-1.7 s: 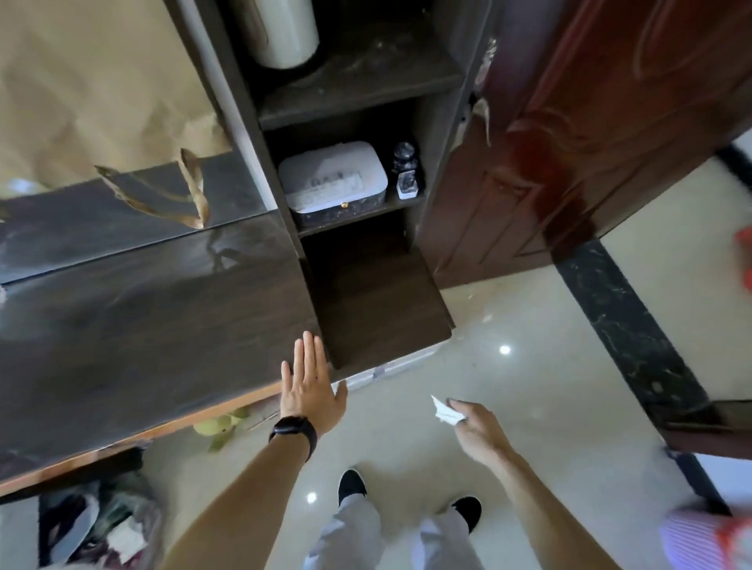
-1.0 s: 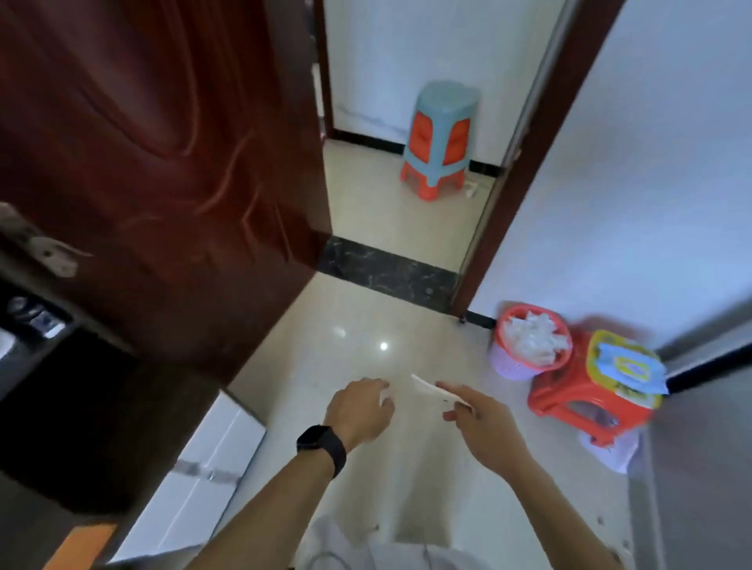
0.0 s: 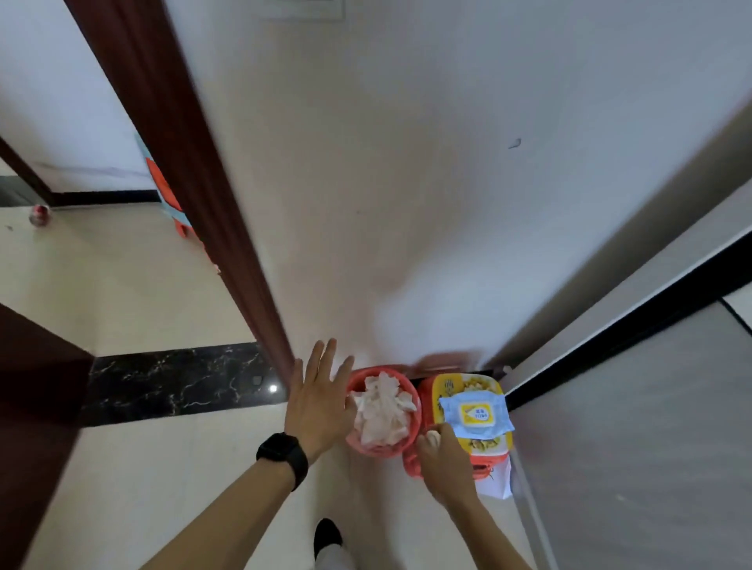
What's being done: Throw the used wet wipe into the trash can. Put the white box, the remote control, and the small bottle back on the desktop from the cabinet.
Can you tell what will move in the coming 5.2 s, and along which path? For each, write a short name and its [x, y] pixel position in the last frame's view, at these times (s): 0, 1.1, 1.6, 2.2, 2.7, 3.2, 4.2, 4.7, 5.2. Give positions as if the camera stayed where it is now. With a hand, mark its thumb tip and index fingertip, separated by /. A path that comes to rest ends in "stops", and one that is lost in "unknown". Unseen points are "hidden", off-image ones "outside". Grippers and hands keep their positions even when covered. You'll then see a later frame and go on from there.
left hand: [347, 399]/[346, 358] [349, 328]/[352, 286] [187, 432]/[143, 416] unknown
right hand: [420, 438]/[424, 443] [404, 387]/[402, 377] [272, 362]/[251, 355] unknown

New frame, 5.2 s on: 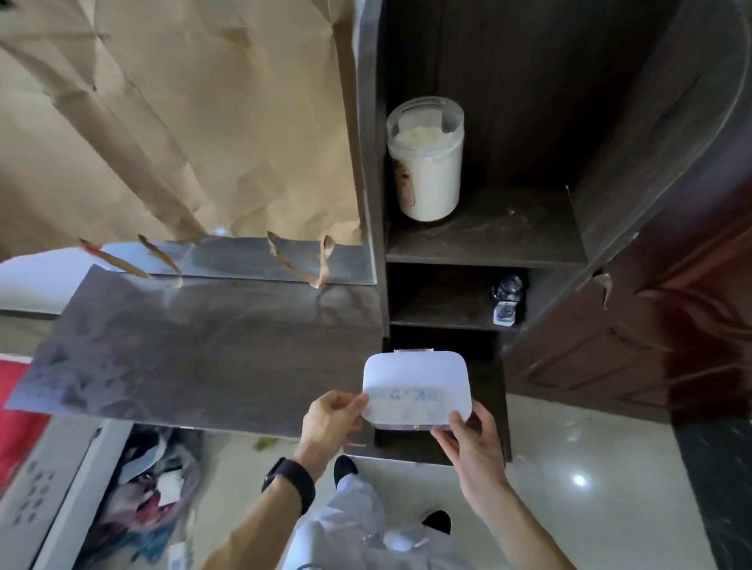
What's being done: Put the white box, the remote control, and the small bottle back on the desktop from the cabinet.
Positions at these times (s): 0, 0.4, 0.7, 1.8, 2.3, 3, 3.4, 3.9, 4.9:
white lidded box: [416, 387] [286, 390] [209, 363] [203, 319] stops
flat translucent remote-like pack: [407, 403] [277, 411] [199, 376] [204, 365] [412, 413] [442, 409] stops
small square clear bottle: [504, 313] [504, 313] [504, 313] [504, 313] [504, 313] [504, 313] [504, 313] [504, 313] [535, 413]
left hand: [368, 394]/[360, 405] [241, 418]/[233, 427] [182, 390]/[163, 356] [179, 381]/[181, 348] [368, 407]/[377, 360] [390, 358]/[407, 310] [394, 362]/[407, 313] [447, 358]/[452, 312] [517, 308]/[494, 281]
right hand: [452, 414]/[461, 401] [314, 403]/[328, 384] [225, 375]/[240, 365] [224, 347]/[221, 359] [432, 428]/[429, 433] [461, 406]/[462, 431] [469, 407]/[467, 432] [496, 316]/[525, 315] [521, 413]/[538, 420]

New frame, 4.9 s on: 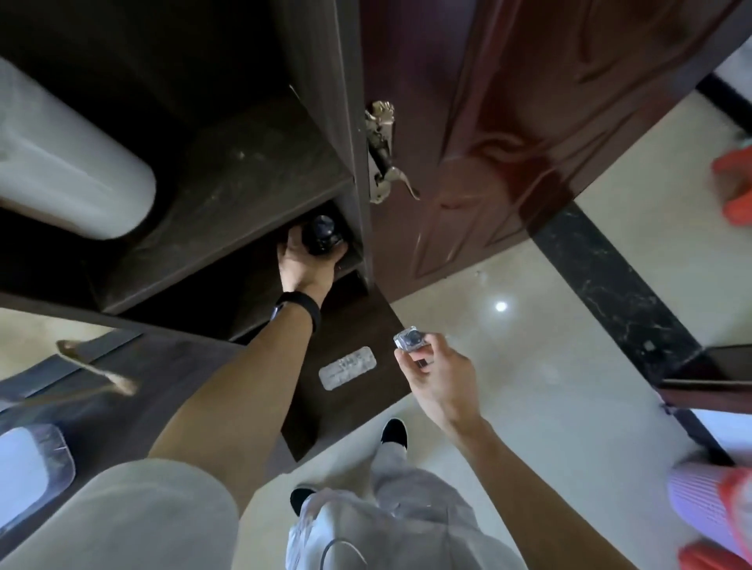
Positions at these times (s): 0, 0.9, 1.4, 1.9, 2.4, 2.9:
small square clear bottle: [410, 341] [177, 421] [178, 346] [178, 350] stops
dark round-capped glass bottle: [322, 233] [99, 462] [111, 373] [122, 372] [129, 383] [129, 383]
left hand: [346, 245]/[310, 229] [151, 457]/[121, 436] [157, 376]/[138, 360] [151, 377]/[145, 369] [121, 458]/[118, 434] outside
right hand: [398, 350]/[417, 344] [175, 431]/[197, 420] [180, 354]/[194, 349] [179, 364]/[202, 344] [179, 436]/[180, 421] outside

